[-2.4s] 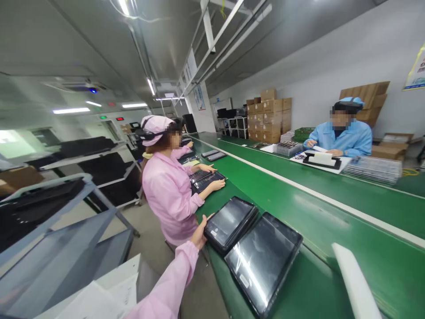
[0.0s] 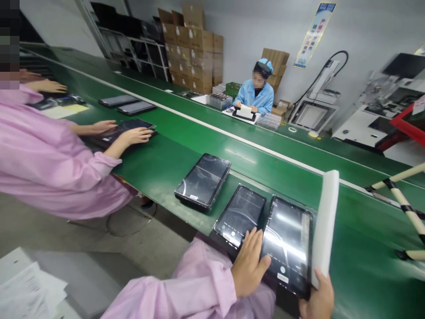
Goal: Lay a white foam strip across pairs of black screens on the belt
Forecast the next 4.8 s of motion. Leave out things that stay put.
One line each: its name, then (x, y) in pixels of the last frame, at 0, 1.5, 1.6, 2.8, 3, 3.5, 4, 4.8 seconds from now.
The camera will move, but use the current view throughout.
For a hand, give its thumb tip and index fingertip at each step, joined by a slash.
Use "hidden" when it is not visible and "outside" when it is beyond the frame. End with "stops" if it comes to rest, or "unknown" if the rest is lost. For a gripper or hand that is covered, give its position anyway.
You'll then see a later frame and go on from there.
white foam strip: (325, 229) (243, 233) (229, 227) (306, 209) (267, 211) (260, 217) (267, 218) (267, 218)
black tablet screen: (240, 215) (225, 223) (240, 220) (240, 217) (238, 220) (241, 217) stops
left hand: (269, 257)/(264, 232) (262, 189)/(255, 190) (263, 190)/(256, 190) (223, 236)/(218, 210) (223, 236)/(219, 210) (225, 214)/(221, 202) (218, 218)/(215, 208) (221, 221)/(219, 211)
right hand: (311, 266)/(312, 258) (226, 296)/(225, 273) (223, 294)/(221, 270) (306, 245)/(305, 238) (293, 242)/(297, 228) (286, 237)/(288, 224) (314, 265)/(311, 267) (304, 260)/(302, 265)

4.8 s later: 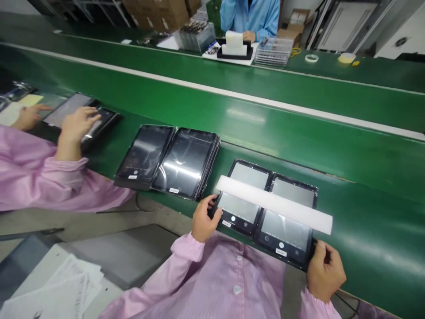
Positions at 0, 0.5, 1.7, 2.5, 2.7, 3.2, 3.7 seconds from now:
left hand: (218, 206)/(215, 195) (229, 214)/(220, 194) (221, 219)/(219, 205) (235, 222)/(242, 208) (245, 201)/(251, 186) (250, 201)/(258, 189) (251, 201)/(259, 190)
right hand: (320, 241)/(317, 241) (320, 245)/(314, 242) (304, 249)/(312, 236) (301, 250)/(310, 235) (313, 254)/(313, 237) (311, 256)/(314, 238) (309, 256)/(312, 237)

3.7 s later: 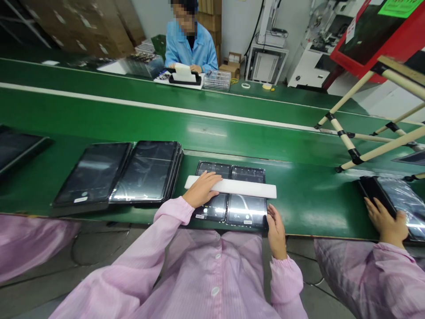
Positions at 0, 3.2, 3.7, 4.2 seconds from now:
white foam strip: (231, 187) hidden hidden (210, 174)
black tablet screen: (94, 173) (96, 169) (93, 167) (79, 175)
black tablet screen: hidden (116, 176) (111, 175) (100, 183)
left hand: (217, 191)/(223, 181) (54, 202)/(65, 199) (66, 194)/(78, 190) (47, 204)/(65, 198)

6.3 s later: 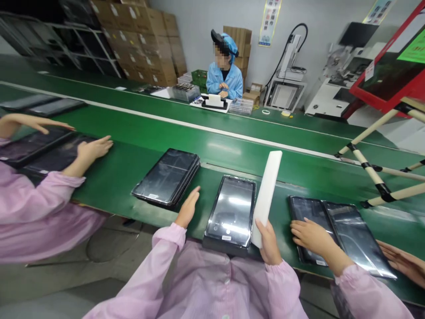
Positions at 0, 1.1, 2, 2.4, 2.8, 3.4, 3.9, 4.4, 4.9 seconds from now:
white foam strip: (267, 198) (246, 196) (297, 213) (308, 207) (334, 229) (262, 223) (246, 204) stops
black tablet screen: (232, 210) (219, 216) (219, 211) stops
black tablet screen: (230, 221) hidden (262, 221) stops
left hand: (198, 192)/(200, 187) (196, 218)/(200, 207) (234, 214)/(237, 202) (211, 203)/(205, 191) (210, 203)/(206, 193) (215, 221)/(215, 209) (209, 194)/(206, 186) (205, 195)/(203, 192) (196, 206)/(195, 217)
right hand: (261, 216)/(256, 210) (241, 230)/(240, 219) (292, 233)/(286, 226) (295, 233)/(294, 229) (291, 239)/(291, 235) (308, 236)/(314, 231) (291, 221)/(290, 220) (293, 221)/(291, 219) (295, 237)/(294, 236)

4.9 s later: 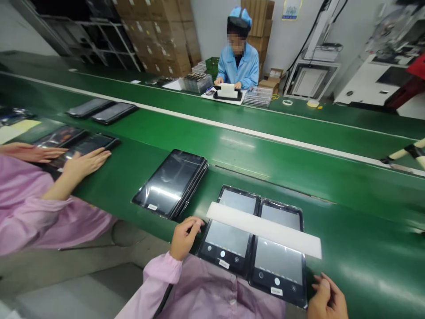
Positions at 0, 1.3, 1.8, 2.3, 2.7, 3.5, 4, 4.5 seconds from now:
left hand: (200, 221)/(199, 234) (200, 228)/(201, 220) (199, 231)/(202, 231) (201, 231)/(203, 231) (202, 232)/(203, 230) (228, 281)/(239, 268) (224, 234)/(228, 219) (234, 228)/(236, 212)
right hand: (324, 279)/(322, 273) (323, 279)/(315, 272) (318, 277)/(309, 273) (314, 277)/(307, 272) (283, 281)/(306, 264) (301, 286)/(306, 266) (303, 286)/(306, 266) (307, 288)/(305, 265)

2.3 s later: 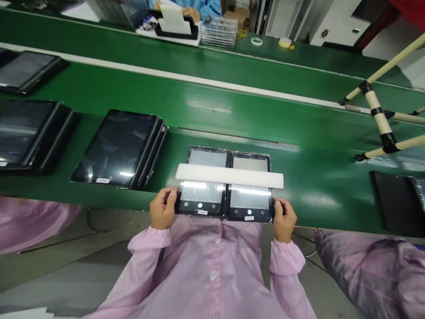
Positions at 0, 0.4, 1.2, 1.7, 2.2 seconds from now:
left hand: (174, 191)/(177, 191) (175, 192)/(178, 190) (207, 222)/(215, 210) (196, 187)/(197, 173) (207, 181)/(207, 168)
right hand: (278, 202)/(273, 201) (254, 210)/(273, 195) (268, 210)/(273, 197) (269, 210)/(273, 197) (272, 210)/(272, 197)

